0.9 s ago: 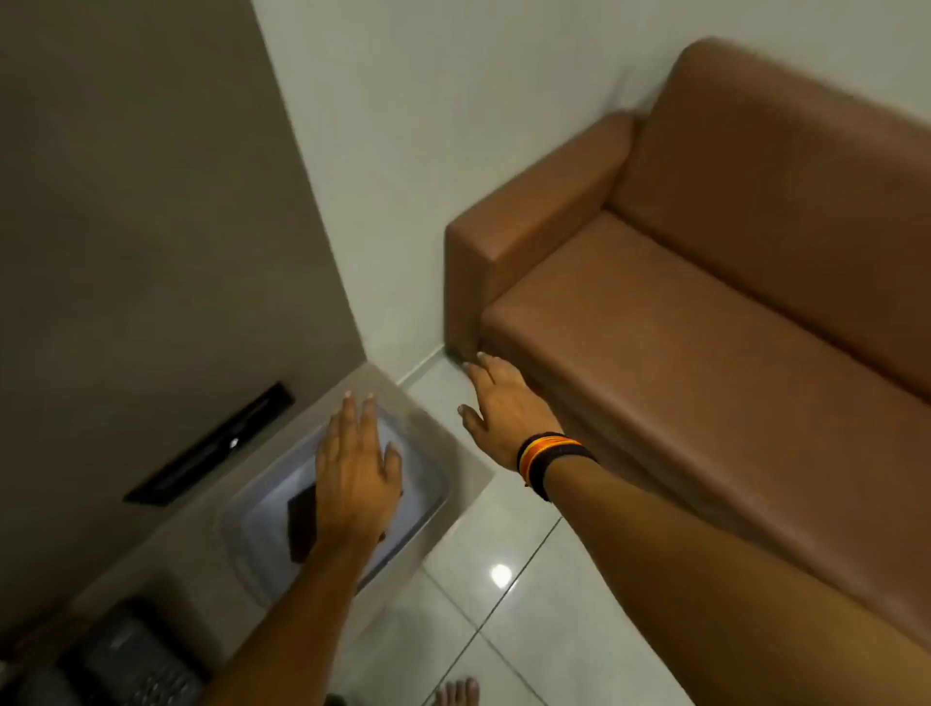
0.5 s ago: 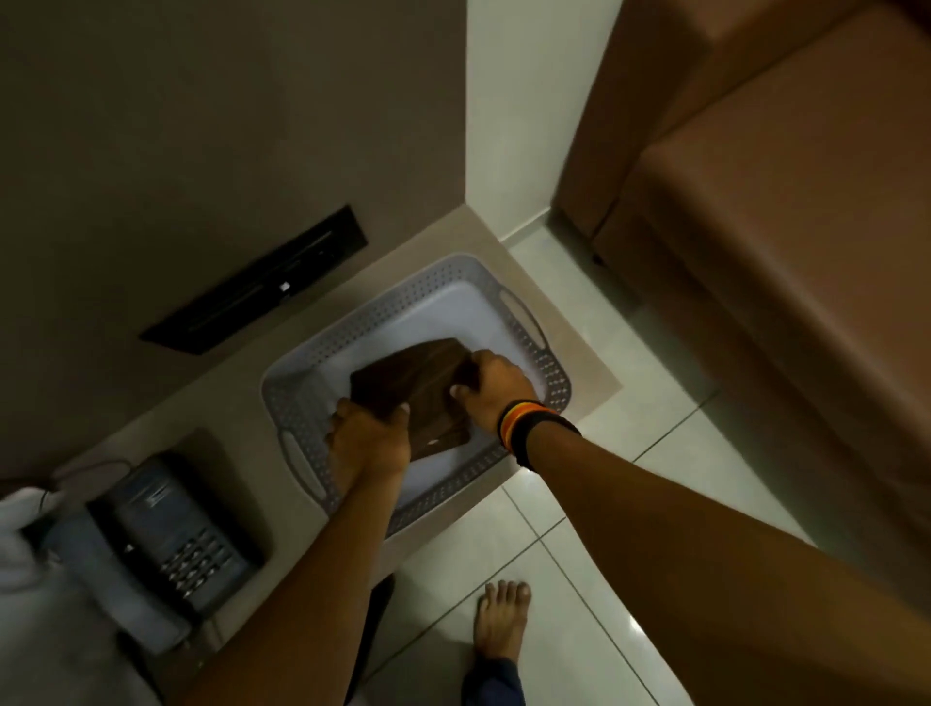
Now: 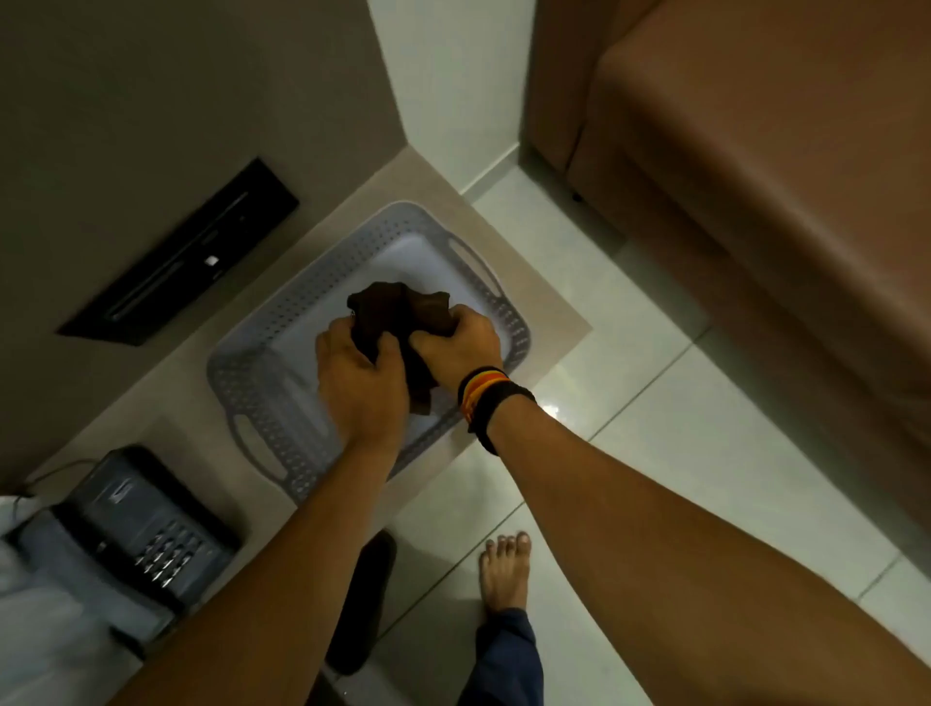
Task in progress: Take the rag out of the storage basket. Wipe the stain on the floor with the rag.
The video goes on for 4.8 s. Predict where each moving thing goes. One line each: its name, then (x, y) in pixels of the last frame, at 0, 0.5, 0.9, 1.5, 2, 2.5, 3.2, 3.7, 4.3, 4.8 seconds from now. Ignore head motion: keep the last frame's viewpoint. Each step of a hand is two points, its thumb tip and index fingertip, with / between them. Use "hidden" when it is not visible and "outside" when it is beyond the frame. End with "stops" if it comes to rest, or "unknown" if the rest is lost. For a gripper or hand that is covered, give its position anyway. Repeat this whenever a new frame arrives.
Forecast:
dark brown rag: (403, 332) (883, 547) outside outside (765, 705) outside (874, 692) (880, 678) (875, 658) (866, 629)
left hand: (384, 339)/(371, 330) (780, 491)/(751, 457) outside (745, 665)/(748, 582) (708, 662)/(739, 573) (709, 661)/(734, 568) (704, 659)/(734, 567) (698, 661)/(724, 562) (700, 656)/(730, 565) (698, 654)/(727, 564)
right hand: (416, 336)/(427, 330) (806, 507)/(816, 494) outside outside (732, 680)/(767, 675) (769, 690)/(803, 681) (844, 656)/(883, 674) (857, 646)/(889, 661) (839, 636)/(863, 620) (829, 594)/(861, 601)

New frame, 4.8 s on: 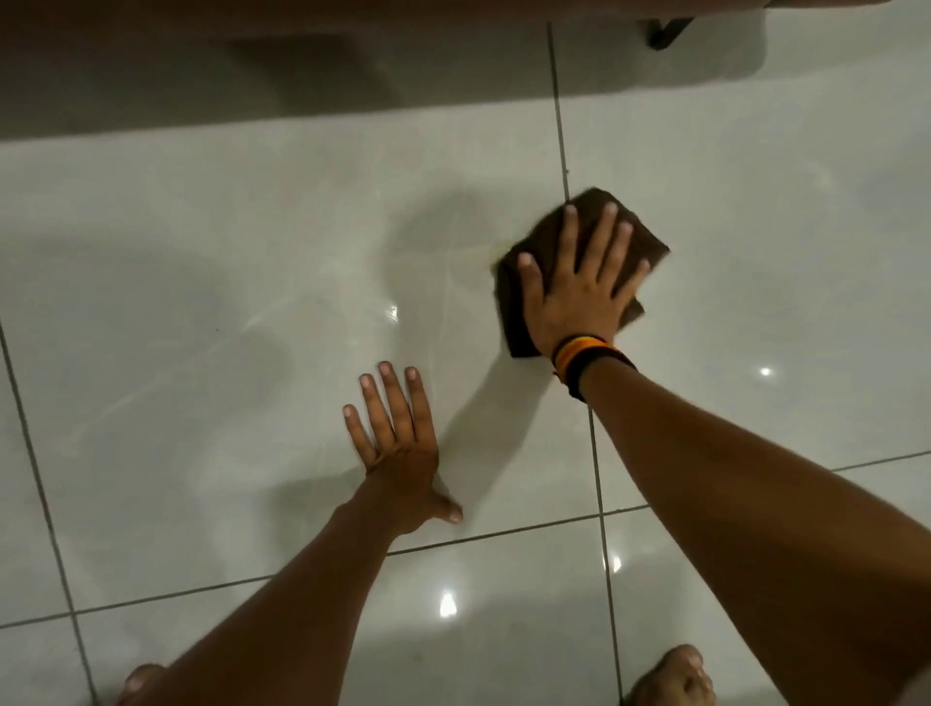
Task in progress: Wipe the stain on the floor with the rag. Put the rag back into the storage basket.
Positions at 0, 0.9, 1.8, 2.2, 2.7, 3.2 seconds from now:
dark brown rag: (577, 266) (559, 261) (592, 383) (523, 423) (509, 493) hidden
left hand: (471, 528)/(397, 378) (467, 520)/(398, 375) (467, 522)/(403, 376) (446, 506)/(402, 378) (500, 515)/(481, 500) unknown
right hand: (530, 263)/(575, 222) (511, 249)/(557, 207) (554, 378)/(585, 332) (482, 427)/(515, 369) (509, 502)/(525, 487) unknown

